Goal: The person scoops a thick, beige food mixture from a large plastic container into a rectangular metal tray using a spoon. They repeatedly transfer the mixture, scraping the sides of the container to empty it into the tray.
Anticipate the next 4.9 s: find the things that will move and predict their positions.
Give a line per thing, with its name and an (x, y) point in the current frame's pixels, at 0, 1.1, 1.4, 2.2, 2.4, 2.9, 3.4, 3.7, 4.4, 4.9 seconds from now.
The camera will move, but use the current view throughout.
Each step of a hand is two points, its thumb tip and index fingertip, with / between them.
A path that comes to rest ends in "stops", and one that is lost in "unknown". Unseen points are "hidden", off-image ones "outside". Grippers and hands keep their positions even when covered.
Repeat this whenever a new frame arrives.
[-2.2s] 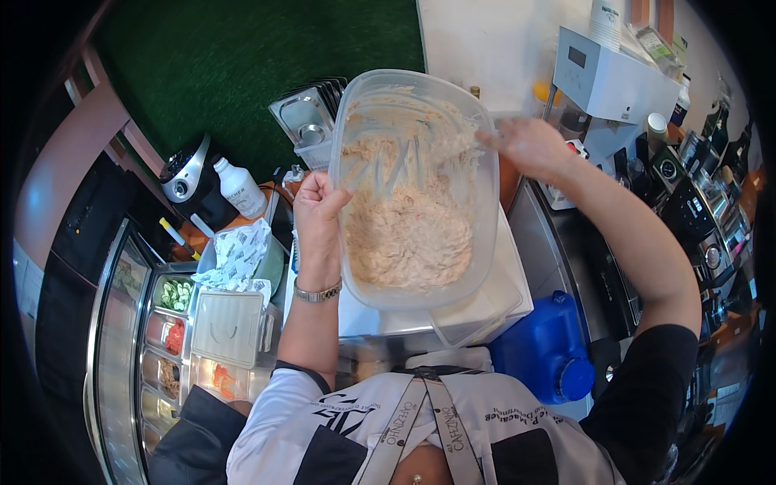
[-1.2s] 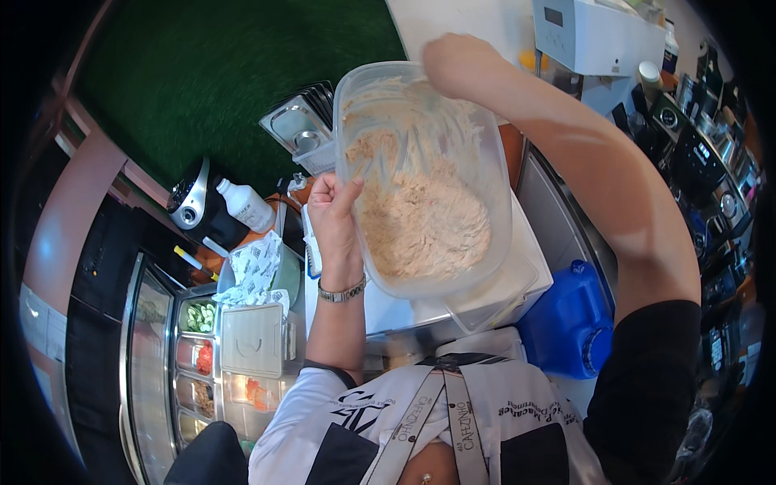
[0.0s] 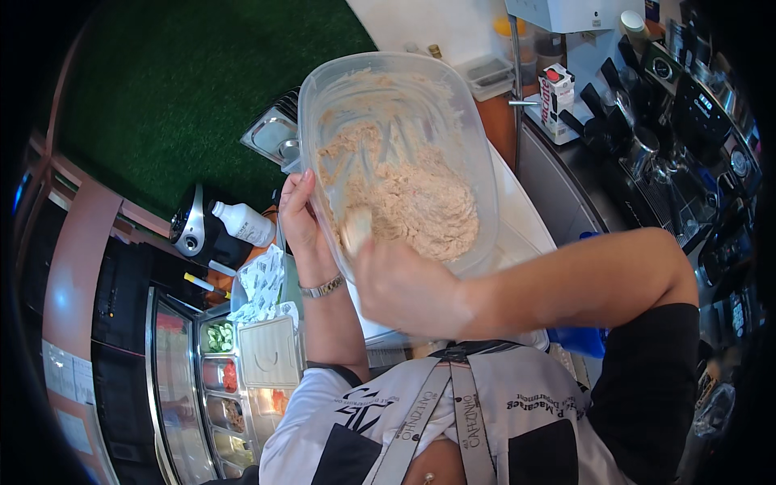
large translucent plastic tub: (398, 167) (396, 177) (403, 184) (407, 182) (399, 180) (391, 175) (398, 163) (400, 168) (407, 168) (437, 153)
pale green spatula: (359, 230) (375, 222) (351, 108) (355, 119) (413, 106) (399, 115) (377, 100) (399, 196) (442, 169) (457, 178)
left hand: (308, 173)/(309, 186) (312, 180)/(307, 195) (319, 189)/(309, 202) (323, 185)/(310, 195) (323, 187)/(309, 198) (329, 197)/(314, 210) (332, 195)/(313, 209) (326, 195)/(309, 206) (332, 161)/(315, 168) (378, 127)/(378, 118)
right hand: (387, 277)/(380, 257) (416, 230)/(419, 222) (387, 130)/(387, 128) (407, 111)/(384, 100) (458, 114)/(439, 97) (443, 133)/(443, 130) (427, 126)/(410, 110) (451, 199)/(428, 185) (487, 195)/(478, 164) (474, 239)/(491, 224)

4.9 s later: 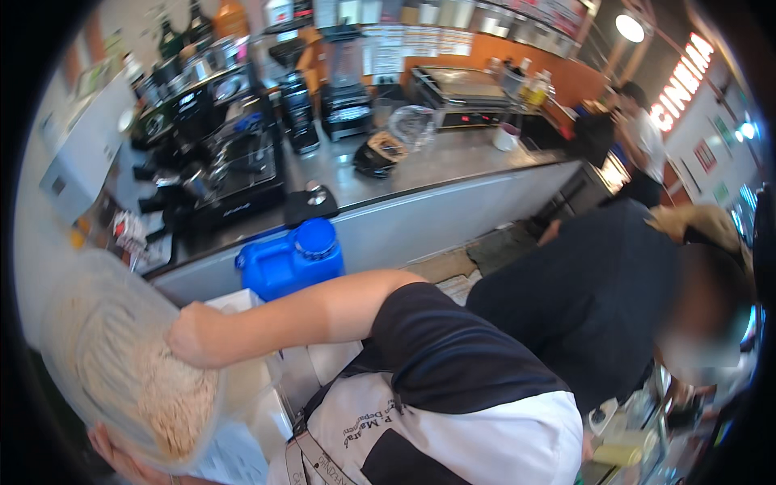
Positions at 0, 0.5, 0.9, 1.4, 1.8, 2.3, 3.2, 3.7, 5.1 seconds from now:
large translucent plastic tub: (131, 361) (122, 381) (132, 434) (137, 439) (126, 404) (131, 391) (118, 390) stops
pale green spatula: (151, 354) (165, 353) (165, 384) (170, 392) (157, 382) (163, 369) (130, 368) (157, 374) (130, 392)
small clear rectangular tray: (249, 382) (249, 382) (235, 366) (229, 386) stops
left hand: (102, 394)/(96, 390) (100, 445)/(90, 432) unknown
right hand: (190, 355)/(183, 338) (273, 349)/(283, 295) (238, 333)/(227, 305) (174, 353)/(170, 334) (167, 371)/(168, 361) (177, 347)/(179, 346) (146, 345)/(147, 344) (165, 348)/(167, 350) (135, 363)/(132, 365)

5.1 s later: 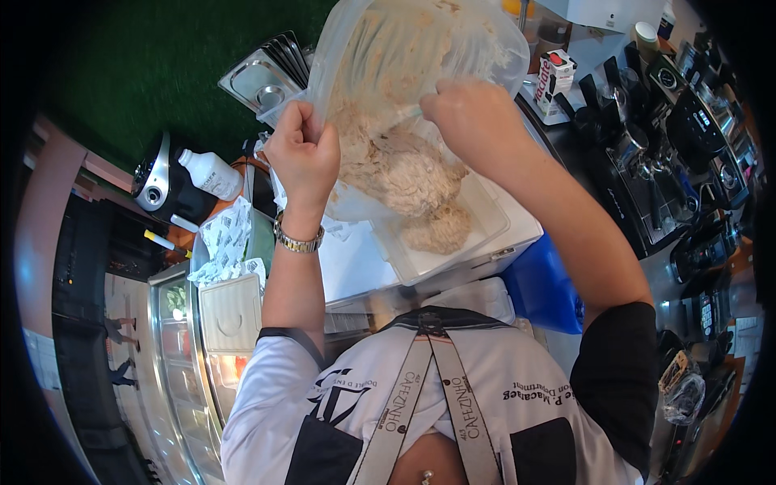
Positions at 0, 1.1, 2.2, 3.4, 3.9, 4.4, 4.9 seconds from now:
pale green spatula: (406, 113) (407, 105) (420, 154) (429, 98) (431, 113) (474, 93) (455, 125)
left hand: (322, 124)/(313, 130) (330, 128)/(322, 130) (339, 140)/(331, 146) (324, 148)/(318, 153) (322, 148)/(316, 153) (323, 156)/(315, 160) (321, 159)/(314, 161)
right hand: (446, 119)/(441, 115) (461, 119)/(451, 113) (458, 166)/(457, 157) (459, 131)/(464, 124) (457, 132)/(463, 130) (507, 130)/(513, 129) (478, 162)/(478, 156)

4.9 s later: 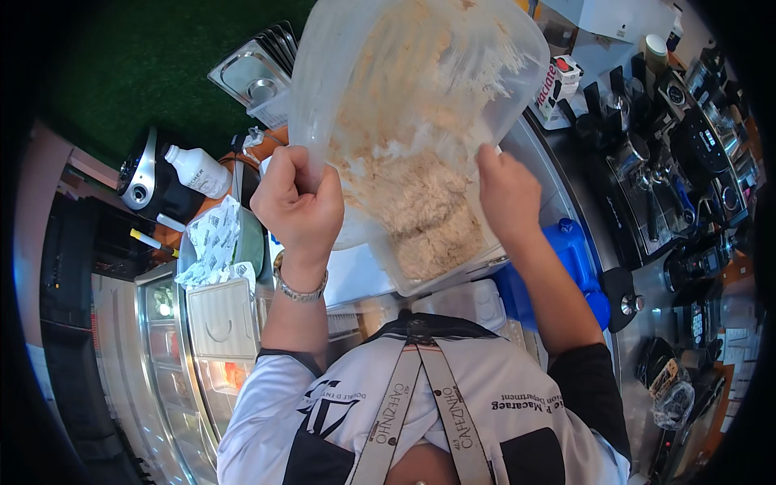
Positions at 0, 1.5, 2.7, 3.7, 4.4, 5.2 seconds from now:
large translucent plastic tub: (412, 107) (418, 108) (417, 113) (435, 111) (447, 118) (438, 121)
pale green spatula: (461, 131) (413, 147) (411, 182) (416, 204) (396, 170) (413, 155)
left hand: (319, 167)/(312, 171) (312, 154)/(307, 167) (317, 149)/(308, 162) (330, 142)/(323, 155) (336, 152)/(328, 165) (335, 176)/(326, 181)
right hand: (484, 172)/(484, 165) (451, 142)/(440, 135) (440, 199)/(435, 189) (458, 215)/(454, 205) (432, 189)/(431, 180) (452, 180)/(451, 169)

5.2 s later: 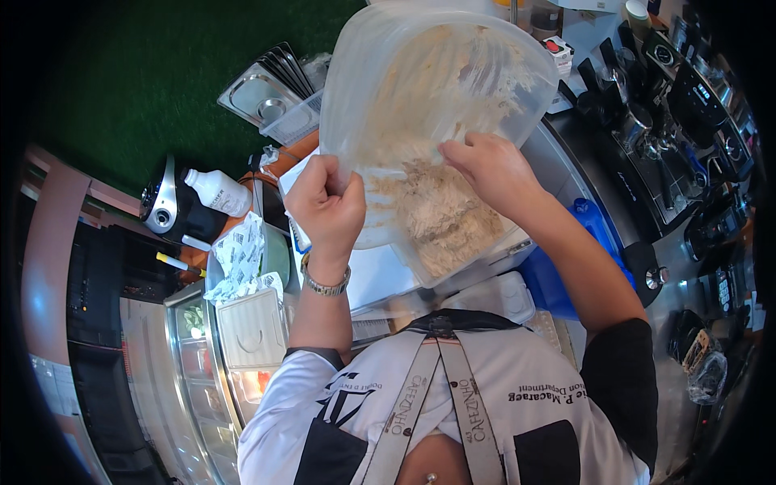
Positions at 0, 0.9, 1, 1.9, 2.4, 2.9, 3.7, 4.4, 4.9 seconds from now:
large translucent plastic tub: (434, 112) (440, 115) (437, 111) (438, 100) (446, 105) (435, 106) (439, 110) (405, 107) (391, 119)
pale green spatula: (418, 149) (454, 206) (451, 196) (444, 182) (426, 176) (468, 213) (431, 161) (453, 179) (476, 226)
left hand: (346, 173)/(338, 179) (365, 189)/(360, 194) (369, 191)/(364, 196) (360, 190)/(354, 199) (361, 191)/(356, 200) (355, 193)/(349, 202) (362, 196)/(355, 202) (359, 203)/(356, 202) (342, 198)/(339, 195)
right hand: (459, 168)/(456, 158) (486, 213)/(492, 208) (480, 203)/(486, 198) (477, 200)/(479, 192) (466, 193)/(467, 185) (501, 230)/(499, 219) (477, 183)/(462, 171) (489, 184)/(488, 173) (509, 228)/(511, 218)

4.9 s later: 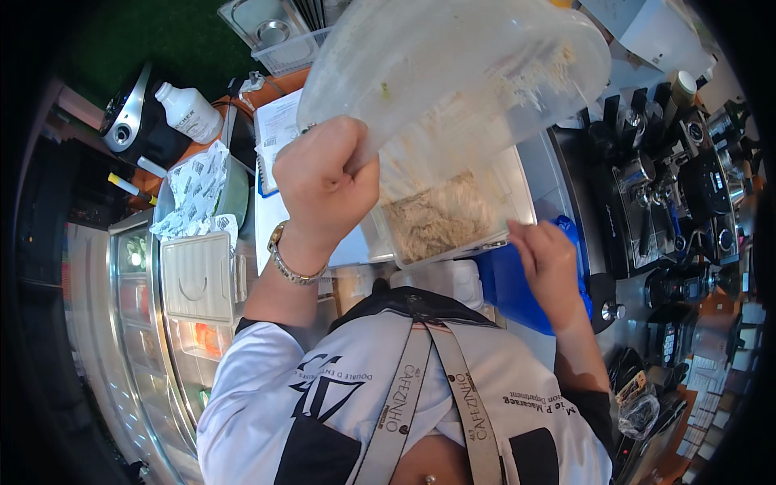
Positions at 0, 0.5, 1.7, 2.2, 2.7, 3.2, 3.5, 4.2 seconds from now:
large translucent plastic tub: (449, 82) (466, 95) (424, 86) (426, 83) (442, 71) (451, 68) (475, 76) (463, 63)
pale green spatula: (479, 222) (494, 126) (456, 209) (486, 190) (459, 208) (448, 174) (445, 166) (460, 207)
left hand: (352, 155)/(354, 151) (350, 149)/(344, 151) (320, 129)/(308, 133) (312, 126)/(299, 133) (332, 116)/(319, 122) (350, 111)/(340, 114) (366, 111)/(358, 115) (370, 109)/(364, 114)
right hand: (513, 234)/(517, 225) (519, 158)/(523, 152) (490, 234)/(498, 233) (510, 210)/(516, 214) (493, 229)/(499, 233) (486, 198)/(491, 190) (479, 187)/(484, 179) (498, 218)/(499, 219)

